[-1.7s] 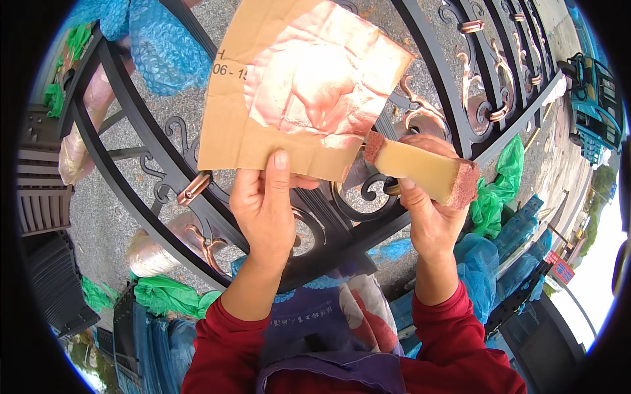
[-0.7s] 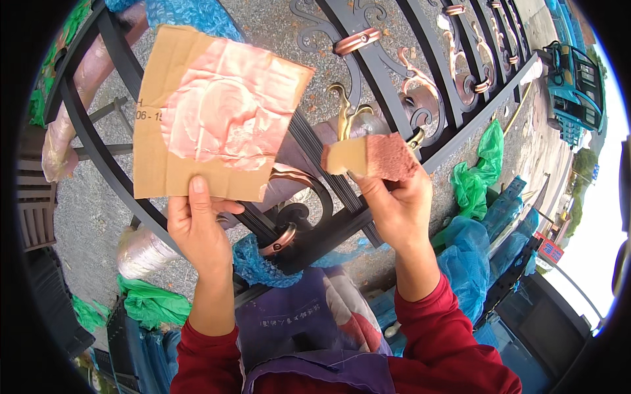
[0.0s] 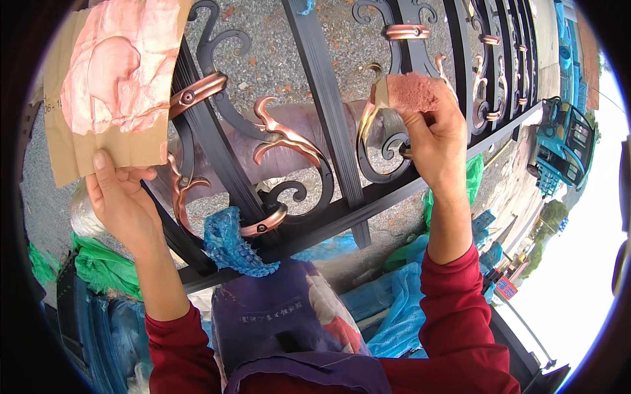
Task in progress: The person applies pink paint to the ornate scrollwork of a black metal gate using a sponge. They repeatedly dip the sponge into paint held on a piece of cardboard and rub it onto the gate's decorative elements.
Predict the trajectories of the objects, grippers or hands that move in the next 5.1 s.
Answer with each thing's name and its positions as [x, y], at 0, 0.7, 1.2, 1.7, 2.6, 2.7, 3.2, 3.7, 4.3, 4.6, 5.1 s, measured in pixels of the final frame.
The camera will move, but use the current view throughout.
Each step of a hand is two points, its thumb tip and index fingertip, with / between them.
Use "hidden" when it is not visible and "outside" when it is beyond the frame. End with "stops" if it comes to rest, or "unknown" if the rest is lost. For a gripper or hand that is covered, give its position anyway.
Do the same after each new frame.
cardboard palette with pink paint: [113, 79] [106, 87] [109, 87] [110, 82] [105, 80] [105, 81] [101, 80] [104, 85] [155, 68] [304, 79] [322, 101]
yellow sponge with pink ends: [402, 93] [400, 131] [416, 125] [397, 142] [399, 156] [390, 161] [405, 155] [405, 132] [427, 149] [423, 191] [340, 185]
left hand: [101, 158]/[108, 140] [94, 158]/[106, 142] [93, 160]/[106, 147] [93, 155]/[106, 147] [93, 158]/[104, 150] [93, 158]/[104, 150] [90, 154]/[102, 145] [92, 152]/[105, 153] [104, 149]/[119, 117] [239, 136]/[253, 133] [263, 148]/[266, 147]
right hand: [405, 109]/[405, 87] [397, 139]/[399, 123] [405, 140]/[408, 124] [399, 147]/[397, 128] [391, 163]/[397, 137] [383, 166]/[386, 139] [396, 160]/[403, 136] [398, 137]/[403, 119] [418, 151]/[426, 140] [394, 190]/[412, 177] [328, 185]/[355, 156]

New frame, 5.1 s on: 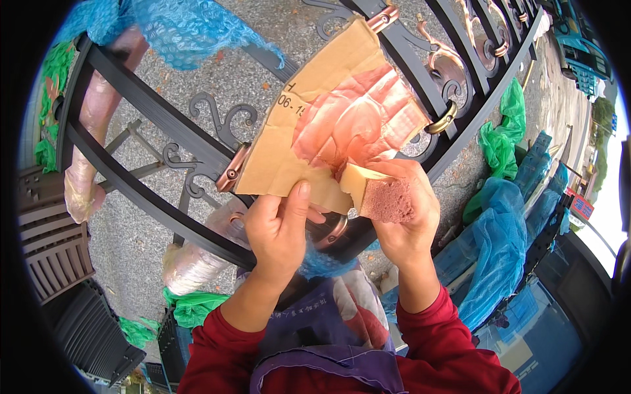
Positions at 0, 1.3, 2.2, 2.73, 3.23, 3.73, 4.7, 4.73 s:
cardboard palette with pink paint: [333, 126] [147, 185] [148, 181] [148, 180] [148, 177] stops
yellow sponge with pink ends: [375, 191] [438, 98] [424, 106] [434, 108] [397, 103] [416, 88] [388, 51] [396, 48]
left hand: [304, 186]/[306, 181] [142, 230]/[144, 217] [144, 226]/[147, 215] stops
right hand: [366, 193]/[378, 163] [420, 108]/[435, 95] [409, 119]/[420, 108] [419, 115]/[433, 103] [407, 109]/[398, 89] [408, 96]/[404, 67] [391, 74]/[398, 61] [393, 72]/[400, 58]

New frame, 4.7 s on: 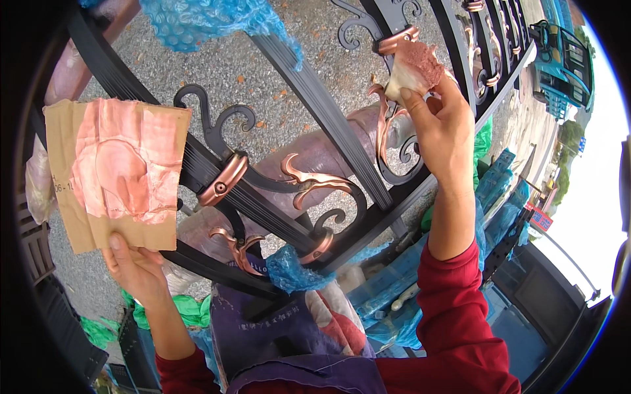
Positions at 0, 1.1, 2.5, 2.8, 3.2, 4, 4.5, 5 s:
cardboard palette with pink paint: [118, 175] [119, 175] [103, 188] [144, 209] [149, 209] [366, 165] [375, 161] [303, 143]
yellow sponge with pink ends: [412, 71] [430, 100] [435, 96] [474, 120] [466, 140] [439, 201] [436, 195] [472, 162]
left hand: [111, 235]/[115, 220] [112, 236]/[119, 223] [117, 265]/[117, 240] [151, 272]/[145, 248] [159, 269]/[159, 247] [342, 224]/[340, 210] [354, 217]/[350, 204] [286, 210]/[285, 196]
right hand: [405, 94]/[412, 81] [422, 108]/[418, 85] [419, 118]/[426, 101] [461, 133]/[469, 116] [455, 153]/[464, 139] [422, 209]/[437, 192] [426, 200]/[435, 190] [450, 172]/[458, 162]

